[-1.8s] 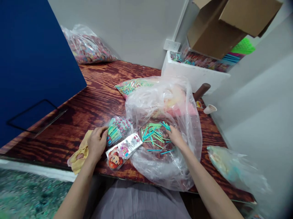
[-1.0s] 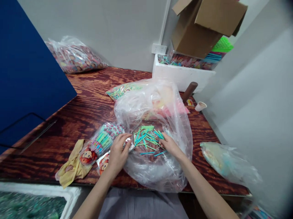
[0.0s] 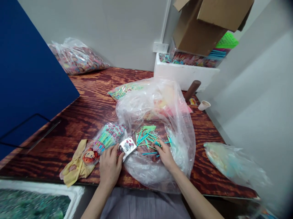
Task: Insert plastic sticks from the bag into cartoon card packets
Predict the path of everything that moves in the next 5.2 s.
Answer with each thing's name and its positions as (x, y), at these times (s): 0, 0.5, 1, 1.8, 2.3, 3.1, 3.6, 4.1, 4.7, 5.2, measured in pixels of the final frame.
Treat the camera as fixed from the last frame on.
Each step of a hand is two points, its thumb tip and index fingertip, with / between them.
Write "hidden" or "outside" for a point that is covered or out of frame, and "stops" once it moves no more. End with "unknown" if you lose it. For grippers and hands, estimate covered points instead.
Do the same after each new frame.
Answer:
cartoon card packet: (120, 153) (118, 154) (110, 155) (115, 162) (115, 165) (112, 165) (127, 169) (127, 169) (119, 172) (102, 141)
bunch of blue and green sticks: (158, 145) (158, 146) (158, 146) (159, 146) (159, 146) (159, 136) (146, 137) (135, 152) (125, 164) (105, 142)
left hand: (123, 153)/(120, 145) (121, 153)/(120, 154) (114, 150)/(116, 146) (115, 150)/(113, 152) (118, 152)/(117, 152) (116, 154)/(118, 153) (131, 158)/(135, 158) (130, 158)/(135, 155) (122, 158)/(125, 154) (99, 135)/(101, 134)
right hand: (155, 145)/(153, 146) (154, 146)/(153, 146) (155, 146)/(153, 145) (156, 147)/(153, 146) (155, 147)/(153, 145) (157, 138)/(157, 140) (146, 131)/(145, 132) (136, 147)/(135, 138) (127, 161)/(122, 156) (156, 146)/(154, 138)

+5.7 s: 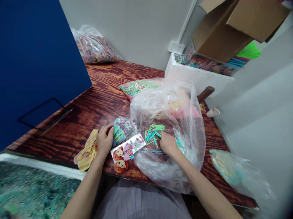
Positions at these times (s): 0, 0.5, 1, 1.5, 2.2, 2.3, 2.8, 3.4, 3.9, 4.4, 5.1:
cartoon card packet: (129, 153) (129, 153) (129, 153) (129, 153) (129, 153) (129, 153) (129, 153) (129, 153) (131, 150) (129, 149) (132, 148)
bunch of blue and green sticks: hidden hidden hidden (153, 133) (152, 137) (156, 134) (171, 136) (169, 145) stops
left hand: (113, 128)/(115, 126) (113, 128)/(114, 127) (113, 128)/(114, 127) (114, 128)/(115, 127) (114, 127)/(115, 125) (114, 127)/(113, 123) (116, 131)/(113, 124) (135, 148)/(136, 142) (134, 150)/(133, 142) (133, 144)/(132, 146) (135, 140)/(132, 141)
right hand: (164, 139)/(162, 138) (163, 138)/(159, 138) (158, 139)/(156, 140) (154, 143)/(149, 135) (153, 136)/(150, 137) (158, 133)/(155, 135) (167, 137)/(167, 136) (166, 145)/(163, 144) stops

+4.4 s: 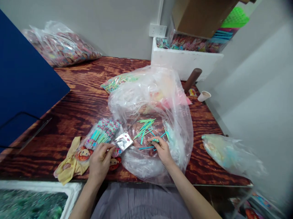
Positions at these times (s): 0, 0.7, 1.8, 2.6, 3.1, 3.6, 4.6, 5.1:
cartoon card packet: (112, 152) (113, 151) (110, 158) (118, 168) (126, 161) (127, 161) (117, 171) (96, 137)
bunch of blue and green sticks: (155, 141) (155, 141) (152, 138) (147, 140) (147, 136) (135, 138) (116, 172) (98, 139)
left hand: (114, 147)/(115, 148) (113, 144)/(112, 144) (111, 147)/(112, 147) (120, 151)/(120, 154) (126, 155)/(129, 159) (125, 157)/(129, 160) (115, 162)/(119, 158) (94, 134)/(96, 135)
right hand: (153, 142)/(150, 142) (152, 142)/(149, 141) (152, 140)/(148, 137) (145, 142)/(141, 141) (147, 131)/(146, 130) (135, 134)/(134, 134) (115, 167)/(108, 165) (174, 136)/(170, 138)

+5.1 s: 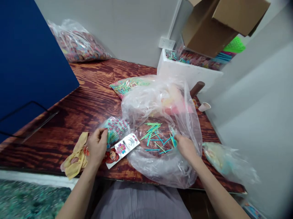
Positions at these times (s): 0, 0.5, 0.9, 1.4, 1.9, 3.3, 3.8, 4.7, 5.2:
bunch of blue and green sticks: hidden hidden hidden hidden hidden (161, 135) (163, 133) (158, 137) (161, 144)
left hand: (106, 130)/(107, 132) (107, 131)/(108, 131) (106, 131)/(108, 130) (104, 131)/(105, 130) (104, 131)/(105, 131) (104, 131)/(105, 130) (104, 129)/(98, 120) (151, 131)/(153, 126) (129, 144)/(128, 139)
right hand: (178, 140)/(174, 141) (180, 138)/(176, 134) (163, 130)/(159, 128) (160, 130)/(158, 130) (163, 130)/(160, 131) (163, 140)/(162, 137) (165, 136)/(163, 137) (156, 141)/(156, 141) (158, 144)/(155, 145)

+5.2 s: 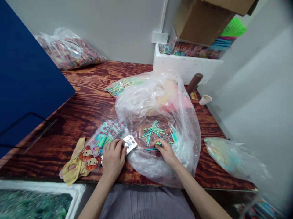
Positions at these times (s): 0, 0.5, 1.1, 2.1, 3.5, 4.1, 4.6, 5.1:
cartoon card packet: (119, 152) (120, 152) (119, 150) (124, 150) (131, 156) (133, 159) (119, 154) (103, 139)
bunch of blue and green sticks: (158, 144) (159, 145) (159, 146) (160, 143) (145, 137) (138, 147) (121, 151) (105, 140)
left hand: (126, 147)/(125, 141) (126, 143)/(125, 145) (120, 142)/(124, 137) (124, 147)/(127, 146) (132, 153)/(137, 152) (131, 151)/(136, 149) (114, 149)/(117, 148) (96, 135)/(96, 129)
right hand: (155, 145)/(153, 146) (156, 146)/(153, 146) (156, 146)/(152, 146) (156, 142)/(155, 143) (138, 133)/(140, 135) (139, 141)/(138, 134) (131, 156)/(126, 145) (160, 144)/(157, 148)

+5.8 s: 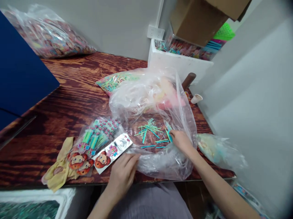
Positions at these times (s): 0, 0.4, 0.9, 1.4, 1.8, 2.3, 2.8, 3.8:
bunch of blue and green sticks: (169, 136) (171, 134) (172, 135) (172, 138) (170, 136) (168, 130) (170, 137) (156, 133)
right hand: (172, 135)/(169, 138) (179, 135)/(174, 135) (174, 132)/(175, 133) (176, 140)/(176, 138) (174, 140)/(172, 138) (168, 130)/(166, 131) (168, 136)/(165, 136) (153, 133)/(150, 133)

